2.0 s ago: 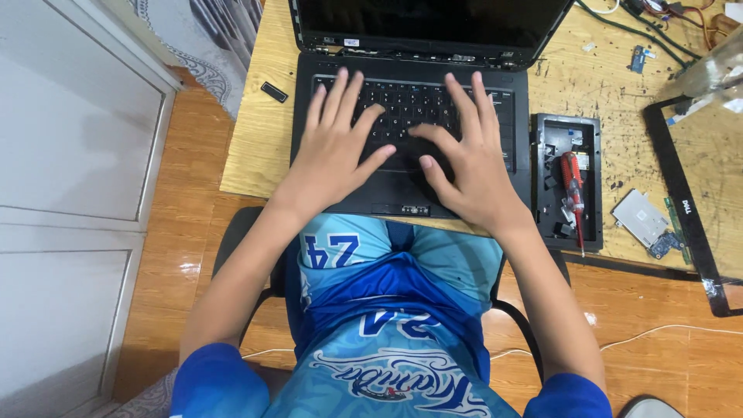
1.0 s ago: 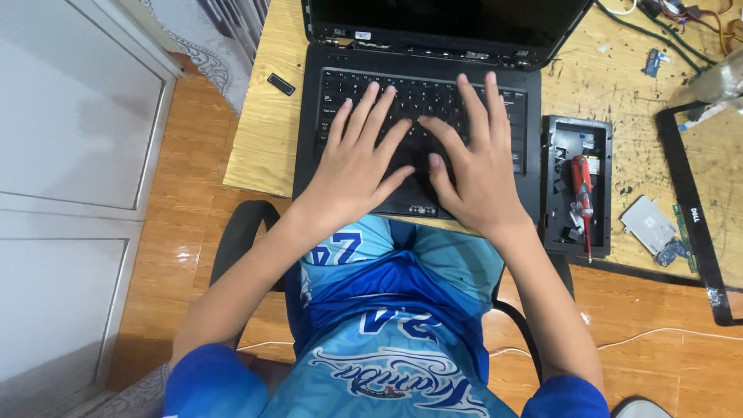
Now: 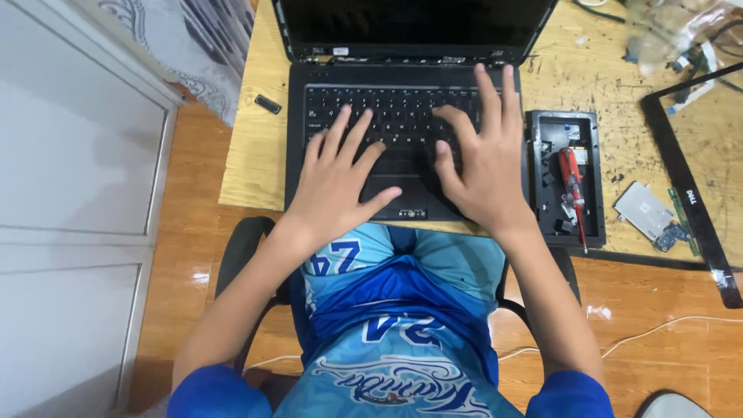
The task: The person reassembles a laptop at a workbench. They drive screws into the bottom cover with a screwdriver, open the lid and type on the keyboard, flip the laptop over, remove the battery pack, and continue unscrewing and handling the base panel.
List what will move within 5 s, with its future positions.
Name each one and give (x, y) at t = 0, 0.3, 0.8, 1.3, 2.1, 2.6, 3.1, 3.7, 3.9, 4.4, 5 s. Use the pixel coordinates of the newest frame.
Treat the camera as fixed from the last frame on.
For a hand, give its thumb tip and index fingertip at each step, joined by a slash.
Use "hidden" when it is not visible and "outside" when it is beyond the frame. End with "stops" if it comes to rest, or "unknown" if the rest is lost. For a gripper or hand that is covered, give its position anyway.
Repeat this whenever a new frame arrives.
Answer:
black Dell laptop: (404, 128) (404, 128) (413, 128) (410, 139) (405, 154) (403, 147) (412, 151) (395, 121) (557, 161) (475, 179) (399, 170)
long black laptop battery pack: hidden hidden hidden hidden hidden hidden hidden hidden hidden (464, 99) (406, 100)
left hand: (394, 191)/(377, 142) (379, 179)/(355, 111) (420, 246)/(428, 191) (416, 237)/(433, 182) (346, 237)/(368, 198) (336, 232)/(324, 183) (342, 234)/(324, 190) (471, 220)/(468, 197) (520, 252)/(527, 204) (516, 267)/(587, 254) (437, 241)/(493, 215)
right hand: (440, 145)/(438, 113) (441, 153)/(441, 121) (452, 63)/(472, 6) unknown

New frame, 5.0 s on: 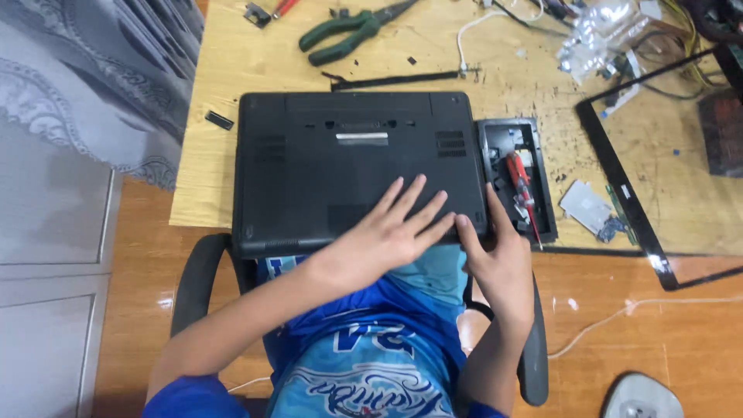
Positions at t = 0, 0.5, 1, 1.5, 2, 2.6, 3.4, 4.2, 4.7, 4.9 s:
red screwdriver handle: (518, 175) (518, 175) (518, 175) (520, 161) (554, 149) (446, 86) hidden (496, 141) (492, 152) (490, 153)
red screwdriver shaft with metal tips: (535, 226) (535, 226) (535, 226) hidden hidden (398, 121) (366, 153) (395, 146) (412, 163) (412, 169)
left hand: (400, 239)/(450, 211) (417, 253)/(448, 217) (364, 189)/(347, 135) (393, 246)/(386, 170) (374, 239)/(397, 208) (367, 212)/(369, 167) (372, 159)/(371, 150) (426, 146)/(422, 141) (432, 169)/(426, 161) (415, 186)/(426, 159)
right hand: (458, 221)/(489, 189) (452, 322)/(440, 263) (403, 170)/(413, 132) (521, 166)/(528, 159) (545, 156)/(557, 138) (470, 44)/(454, 101) (568, 6)/(525, 53) (557, 87)/(539, 148) (565, 99)/(539, 161) (563, 104)/(534, 165)

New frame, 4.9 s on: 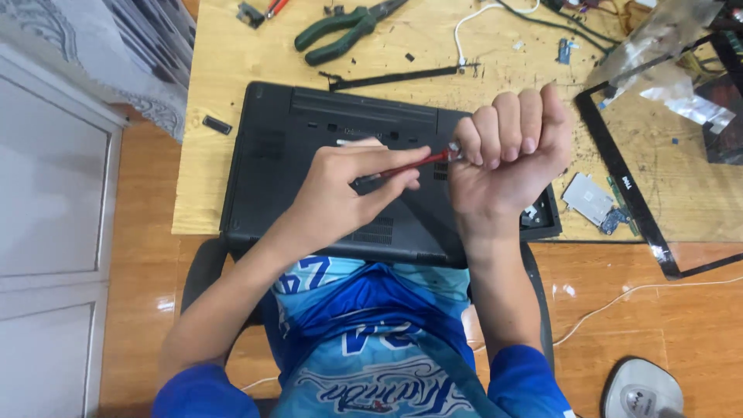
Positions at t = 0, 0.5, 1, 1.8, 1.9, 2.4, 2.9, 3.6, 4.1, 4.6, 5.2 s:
red screwdriver handle: (488, 144) hidden hidden (375, 55) (370, 56) (373, 59) (389, 90) (411, 81) hidden hidden hidden
red screwdriver shaft with metal tips: (409, 166) hidden hidden (365, 111) (365, 115) (366, 111) (375, 115) (387, 120) hidden hidden (389, 172)
long black laptop battery pack: (363, 108) (363, 108) (363, 108) (363, 108) (363, 108) (363, 108) (363, 108) (363, 108) (373, 113) (366, 104) (381, 83)
left hand: (413, 182)/(423, 154) (408, 181)/(407, 158) (366, 196)/(365, 160) (363, 127)/(358, 116) (364, 127)/(358, 116) (366, 130)/(360, 121) (347, 109)/(329, 87) (367, 172)/(362, 140) (366, 178)/(360, 141) (372, 197)/(358, 147) (359, 214)/(361, 170)
right hand: (556, 94)/(531, 156) (488, 97)/(476, 159) (420, 76)/(431, 129) (403, 11)/(363, 71) (399, 9)/(364, 76) (381, 18)/(384, 79) (387, 48)/(405, 105) (421, 45)/(425, 100) (372, 115)/(391, 149) (393, 82)/(406, 126) (382, 238)/(401, 241)

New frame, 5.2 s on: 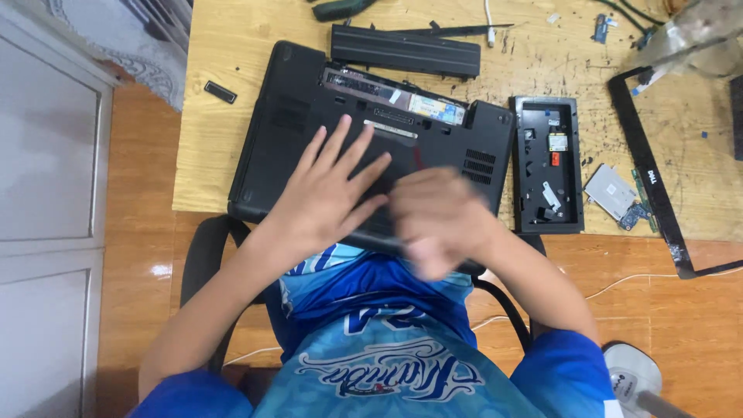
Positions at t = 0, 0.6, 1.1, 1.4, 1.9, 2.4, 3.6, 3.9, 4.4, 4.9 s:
red screwdriver handle: hidden hidden (420, 213) hidden hidden hidden (381, 115) (383, 105) (387, 86) (376, 96)
red screwdriver shaft with metal tips: (418, 157) (426, 148) (431, 142) (428, 146) (407, 153) (378, 162) (337, 152) (379, 240) (383, 241) (389, 244)
left hand: (376, 198)/(382, 150) (399, 201)/(399, 162) (419, 137)/(424, 118) (421, 122)/(417, 114) (362, 99)/(365, 87) (344, 131)/(341, 99) (320, 181)/(327, 161) (372, 231)/(390, 229) (372, 248)/(396, 240) (376, 250)/(397, 240)
right hand: (412, 233)/(428, 235) (512, 127)/(487, 168) (391, 220)/(422, 216) (377, 229)/(404, 224) (483, 131)/(492, 169) (419, 94)/(431, 144) (356, 103)/(381, 104) (357, 86)/(387, 92) (347, 91)/(391, 99) (334, 94)/(381, 99)

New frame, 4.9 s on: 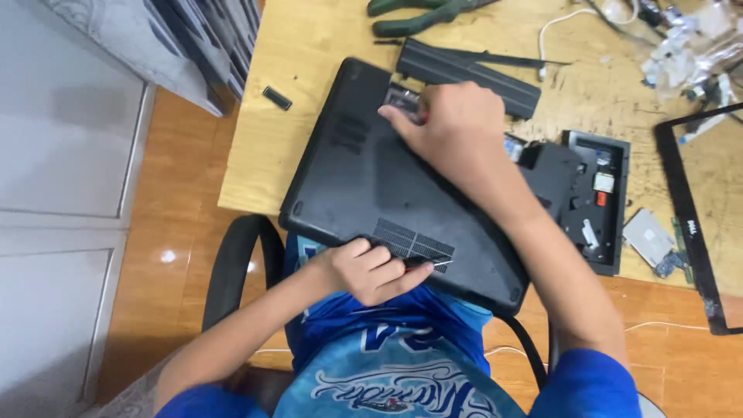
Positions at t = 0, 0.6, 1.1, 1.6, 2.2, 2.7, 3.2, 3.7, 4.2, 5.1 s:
black Dell laptop: (424, 188) (436, 166) (424, 190) (424, 190) (424, 190) (424, 190) (419, 183) (418, 177) (418, 184) (410, 182)
red screwdriver handle: (423, 115) (469, 187) (517, 260) (516, 134) (534, 135) (494, 161) (462, 115) (383, 206) (441, 150) (416, 147)
red screwdriver shaft with metal tips: (420, 265) (410, 279) (395, 167) (412, 124) (450, 140) (436, 136) (423, 134) (412, 131) hidden hidden
left hand: (406, 269)/(429, 262) (390, 269)/(414, 256) (382, 188)/(392, 156) (410, 126)/(416, 121) (464, 147)/(455, 141) (437, 159)/(432, 145) (363, 220)/(358, 183) (376, 282)/(389, 264) (374, 277)/(385, 266) (384, 290)/(403, 275)
right hand: (381, 109)/(427, 118) (424, 267)/(430, 209) (484, 238)/(480, 238) (557, 118)/(545, 113) (581, 125)/(552, 101) (596, 134)/(481, 176) (501, 80)/(461, 141) (365, 222)/(390, 198) (465, 144)/(433, 165) (424, 153)/(411, 164)

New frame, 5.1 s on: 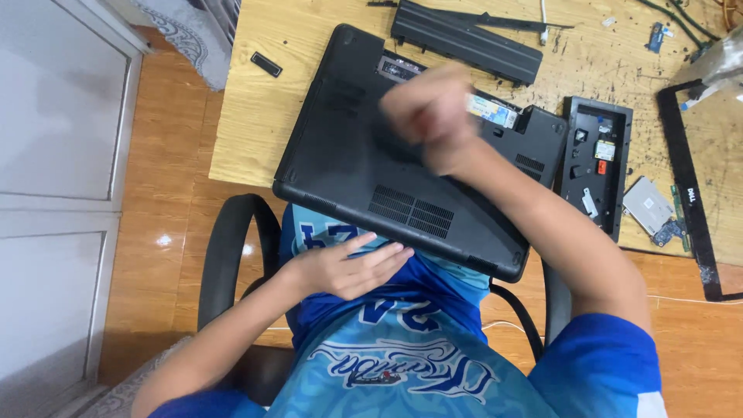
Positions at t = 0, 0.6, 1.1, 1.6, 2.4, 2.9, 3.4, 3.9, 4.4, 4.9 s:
red screwdriver handle: (426, 118) (447, 371) (418, 350) (456, 336) (454, 326) (423, 313) (400, 303) (407, 316) (377, 318) (381, 327)
red screwdriver shaft with metal tips: hidden (447, 268) (417, 267) hidden hidden (407, 235) (427, 243) (421, 241) (396, 243) (398, 246)
left hand: (386, 271)/(406, 255) (396, 261)/(419, 243) (378, 251)/(399, 240) (390, 252)/(402, 234) (385, 233)/(403, 208) (387, 258)/(403, 237) (378, 252)/(397, 230) (378, 256)/(400, 232) (350, 241)/(370, 223) (320, 226)/(328, 206)
right hand: (436, 124)/(418, 138) (449, 417)/(445, 357) (410, 391)/(418, 340) (476, 358)/(461, 323) (446, 367)/(441, 320) (360, 297)/(377, 274) (383, 320)/(411, 288) (392, 343)/(413, 296) (361, 349)/(387, 307) (364, 366)/(385, 317)

